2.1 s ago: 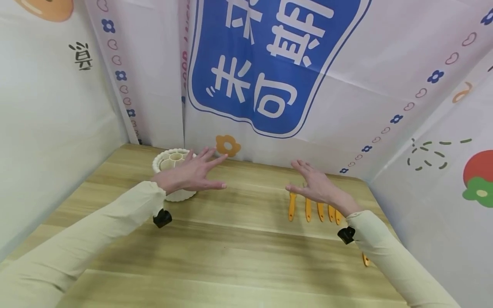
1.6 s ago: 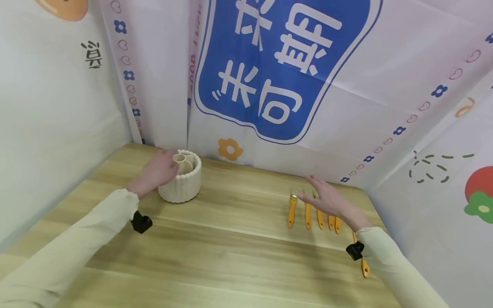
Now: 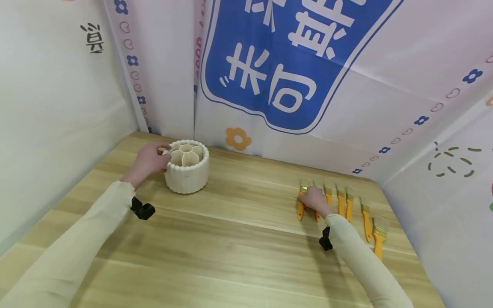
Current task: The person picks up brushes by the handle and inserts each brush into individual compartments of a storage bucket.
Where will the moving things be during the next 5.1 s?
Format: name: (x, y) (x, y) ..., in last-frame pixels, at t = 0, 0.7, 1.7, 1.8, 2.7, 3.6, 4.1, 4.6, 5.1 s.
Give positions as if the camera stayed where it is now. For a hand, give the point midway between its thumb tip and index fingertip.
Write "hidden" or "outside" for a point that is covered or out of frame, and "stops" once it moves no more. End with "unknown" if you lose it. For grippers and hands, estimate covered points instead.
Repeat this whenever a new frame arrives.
white ribbed storage bucket with compartments: (187, 167) (205, 177) (248, 206) (250, 210) stops
orange-handled paintbrush: (301, 200) (301, 200) (302, 199) (302, 200) (303, 200) (305, 194) (305, 191) stops
left hand: (165, 152) (184, 163) (228, 189) (231, 191) stops

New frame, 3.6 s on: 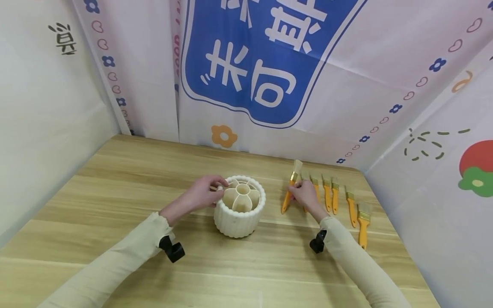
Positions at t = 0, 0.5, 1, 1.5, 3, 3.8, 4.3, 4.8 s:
orange-handled paintbrush: (291, 187) (291, 184) (291, 184) (288, 183) (276, 175) (260, 184) (256, 191) (255, 193)
right hand: (283, 190) (283, 187) (282, 186) (278, 186) (266, 181) (252, 191) (249, 196) (248, 199)

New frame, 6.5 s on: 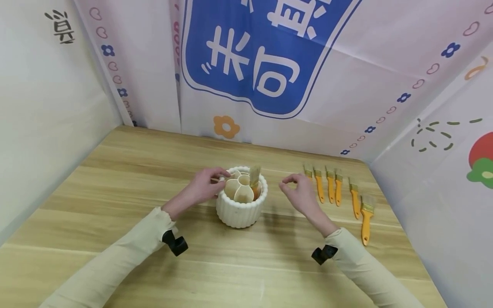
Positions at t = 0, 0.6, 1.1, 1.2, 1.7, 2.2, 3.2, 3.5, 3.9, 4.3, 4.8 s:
right hand: (273, 183) (284, 185) (298, 184) (301, 184) (306, 185) (305, 185) (302, 182) stops

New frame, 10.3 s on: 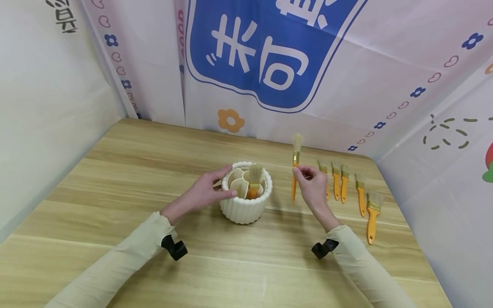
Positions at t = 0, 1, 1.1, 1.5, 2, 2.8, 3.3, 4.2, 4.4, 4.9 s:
orange-handled paintbrush: (296, 167) (283, 150) (282, 150) (275, 157) (266, 167) (264, 175) (263, 179) (266, 182) stops
right hand: (287, 169) (275, 153) (274, 152) (267, 160) (259, 174) (257, 183) (257, 183) (276, 178) (280, 178) (288, 179)

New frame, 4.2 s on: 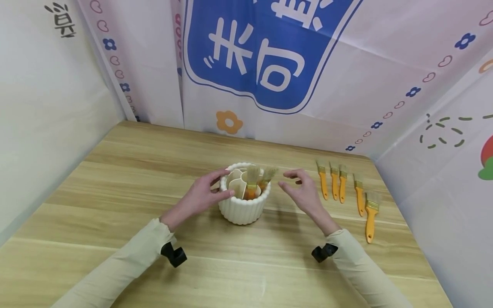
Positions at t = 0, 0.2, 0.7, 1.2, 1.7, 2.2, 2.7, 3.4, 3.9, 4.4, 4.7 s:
right hand: (274, 179) (277, 179) (286, 179) (293, 180) (302, 182) (307, 184) (311, 182) (313, 177) stops

